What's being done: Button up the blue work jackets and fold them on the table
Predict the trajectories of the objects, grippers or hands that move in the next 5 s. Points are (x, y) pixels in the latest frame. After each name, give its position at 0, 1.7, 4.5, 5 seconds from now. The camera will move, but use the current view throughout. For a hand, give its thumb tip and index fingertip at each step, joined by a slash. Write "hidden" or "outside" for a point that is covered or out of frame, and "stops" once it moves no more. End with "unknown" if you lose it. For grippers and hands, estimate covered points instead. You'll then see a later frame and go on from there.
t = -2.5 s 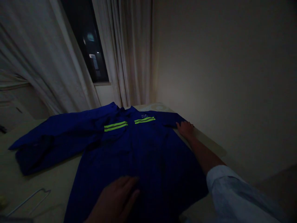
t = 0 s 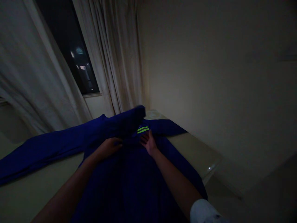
blue work jacket with green stripes: (135, 164) (129, 172) hidden (129, 187)
left hand: (121, 142)/(122, 140) (92, 153)/(95, 153) unknown

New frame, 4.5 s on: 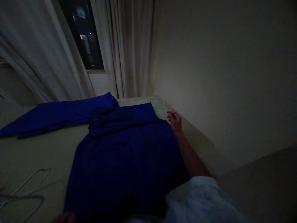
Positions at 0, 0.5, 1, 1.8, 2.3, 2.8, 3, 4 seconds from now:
blue work jacket with green stripes: hidden (131, 159) (123, 120) (162, 151) (161, 115) (165, 111) stops
blue work jacket with green stripes: (63, 113) (63, 113) (63, 113) (63, 113) (63, 113) (63, 113) (63, 113) (76, 110)
right hand: (170, 112)/(167, 112) (188, 175)/(187, 169) (174, 88)/(169, 94) (166, 128)/(165, 122) (148, 118)/(151, 117) (140, 128)/(140, 122) (139, 130)/(140, 123) (146, 125)/(144, 123)

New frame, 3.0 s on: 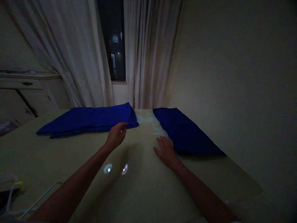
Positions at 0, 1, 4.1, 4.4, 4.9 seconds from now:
blue work jacket with green stripes: (90, 118) (99, 118) (134, 175) (140, 174) (140, 182)
left hand: (124, 130)/(127, 126) (113, 124)/(114, 125) (103, 203)/(109, 179) stops
right hand: (155, 149)/(156, 140) (162, 144)/(161, 141) (126, 100)/(128, 92) (129, 136)/(129, 134) (223, 118)/(219, 114)

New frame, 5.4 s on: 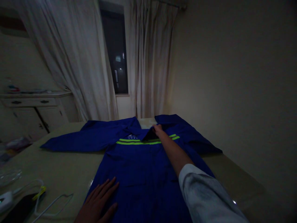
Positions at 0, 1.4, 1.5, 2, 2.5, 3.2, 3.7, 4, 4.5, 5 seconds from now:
blue work jacket with green stripes: (144, 170) (149, 177) (148, 175) (148, 175) (149, 175) (149, 177) (146, 180) stops
left hand: (114, 204)/(120, 184) (150, 165)/(150, 168) (154, 161)/(153, 164) (154, 159)/(154, 162) (154, 161)/(155, 163) (156, 159)/(157, 161) (163, 169)/(159, 172) (167, 187)/(158, 189) (167, 180)/(159, 184) (168, 176)/(162, 183)
right hand: (152, 117)/(154, 115) (157, 186)/(162, 183) (156, 182)/(159, 174) (155, 171)/(154, 169) (156, 165)/(155, 166) (158, 163)/(159, 164) (161, 206)/(161, 199) (163, 201)/(162, 197) (166, 192)/(164, 195) (166, 191)/(164, 193)

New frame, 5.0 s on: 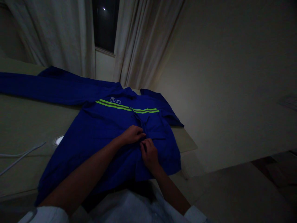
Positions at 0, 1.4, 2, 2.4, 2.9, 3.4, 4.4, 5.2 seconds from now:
left hand: (145, 135)/(139, 139) (140, 129)/(140, 129) (137, 148)/(137, 148) (137, 147)/(136, 146) (137, 145)/(138, 147) (135, 149)/(138, 147) (134, 149)/(139, 143) (134, 149)/(136, 150)
right hand: (142, 143)/(140, 144) (154, 137)/(153, 135) unknown

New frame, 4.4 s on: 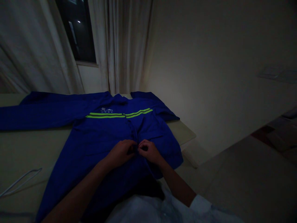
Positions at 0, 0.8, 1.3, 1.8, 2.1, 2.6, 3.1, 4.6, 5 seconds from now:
left hand: (133, 153)/(137, 146) (132, 154)/(135, 154) (132, 151)/(135, 151) (132, 151)/(135, 151) (131, 152)/(135, 151) (129, 149)/(130, 151) (131, 150)/(130, 154) (132, 153)/(131, 154) (132, 152)/(133, 153)

